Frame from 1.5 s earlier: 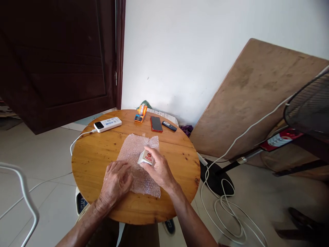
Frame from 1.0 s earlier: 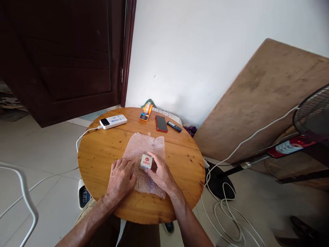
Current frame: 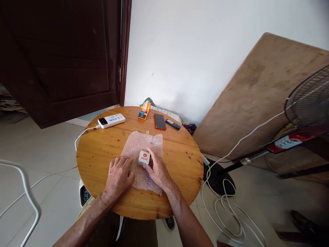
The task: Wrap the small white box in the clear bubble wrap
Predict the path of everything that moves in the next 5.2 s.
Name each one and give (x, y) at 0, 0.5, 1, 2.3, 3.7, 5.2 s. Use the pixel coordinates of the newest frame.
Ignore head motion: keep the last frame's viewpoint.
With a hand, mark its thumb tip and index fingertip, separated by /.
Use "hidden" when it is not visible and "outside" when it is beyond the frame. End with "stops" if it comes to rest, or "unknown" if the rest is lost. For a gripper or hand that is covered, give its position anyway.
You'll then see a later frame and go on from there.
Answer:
small white box with red logo: (144, 158) (144, 158) (144, 157) (144, 159) (143, 169) hidden
left hand: (127, 170)/(134, 161) (127, 170)/(133, 161) (127, 169)/(133, 160) (136, 170)/(141, 171) (143, 166)/(142, 166) (121, 162)/(120, 157)
right hand: (145, 165)/(145, 147) (145, 164)/(146, 147) (146, 164)/(148, 146) (153, 161)/(150, 155) (156, 170)/(153, 164) (143, 174)/(137, 168)

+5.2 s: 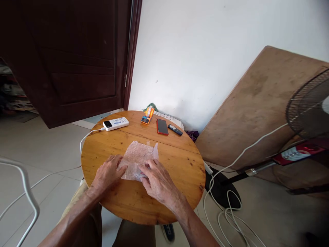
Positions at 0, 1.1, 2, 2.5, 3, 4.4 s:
clear bubble wrap sheet: (138, 161) (138, 161) (149, 164) (149, 166) (150, 167) (145, 162)
left hand: (123, 164)/(123, 159) (127, 165)/(120, 170) (145, 178)/(146, 180) (145, 181)/(146, 181) (145, 175)/(146, 178) (137, 177)/(144, 172)
right hand: (144, 177)/(138, 172) (143, 176)/(140, 173) (159, 178)/(154, 162) (158, 174)/(155, 169) (157, 175)/(158, 177) (148, 175)/(147, 158)

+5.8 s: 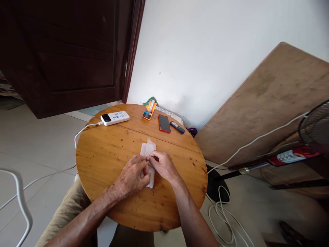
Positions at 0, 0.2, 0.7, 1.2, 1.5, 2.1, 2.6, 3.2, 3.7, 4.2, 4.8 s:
clear bubble wrap sheet: (149, 163) (149, 164) (149, 163) (149, 160) (149, 157) (147, 170) (146, 177) (149, 167) stops
left hand: (145, 173)/(146, 175) (147, 174)/(153, 167) (148, 176)/(155, 170) (148, 174)/(155, 169) (146, 170)/(153, 165) (144, 169)/(143, 152) (135, 181)/(148, 167) (147, 164)/(144, 167) (150, 165)/(151, 157) (148, 167)/(146, 150) (149, 166)/(147, 149)
right hand: (149, 157)/(150, 164) (149, 157)/(147, 164) (156, 149)/(156, 150) (151, 146)/(153, 148) (152, 144)/(154, 145) (154, 169)/(151, 171) (153, 185)/(145, 182) (153, 163)/(153, 162) (149, 168)/(149, 158) (151, 163)/(148, 161) (154, 157)/(151, 157)

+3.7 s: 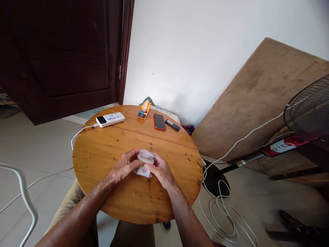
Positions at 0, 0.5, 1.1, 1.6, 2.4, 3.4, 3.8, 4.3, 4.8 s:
small white box with red logo: (144, 167) (144, 167) (144, 166) (144, 165) (144, 163) (144, 161) stops
left hand: (144, 162)/(146, 154) (143, 164)/(141, 148) (143, 163)/(142, 148) (143, 159)/(142, 148) (142, 158)/(143, 148) (135, 166)/(136, 143) stops
right hand: (143, 165)/(144, 155) (145, 160)/(143, 158) (148, 154)/(145, 154) (148, 159)/(143, 158) (147, 171)/(148, 153) (148, 171)/(151, 149) (147, 169)/(149, 149) (148, 167)/(150, 149) (151, 163)/(150, 152)

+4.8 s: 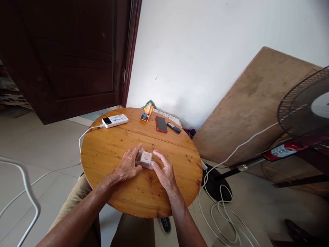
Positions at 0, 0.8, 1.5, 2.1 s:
left hand: (138, 167)/(141, 144) (146, 161)/(140, 145) (148, 165)/(144, 144) (145, 161)/(146, 150)
right hand: (153, 162)/(152, 152) (152, 150)/(149, 152) (158, 131)/(156, 131) (158, 139)/(158, 138)

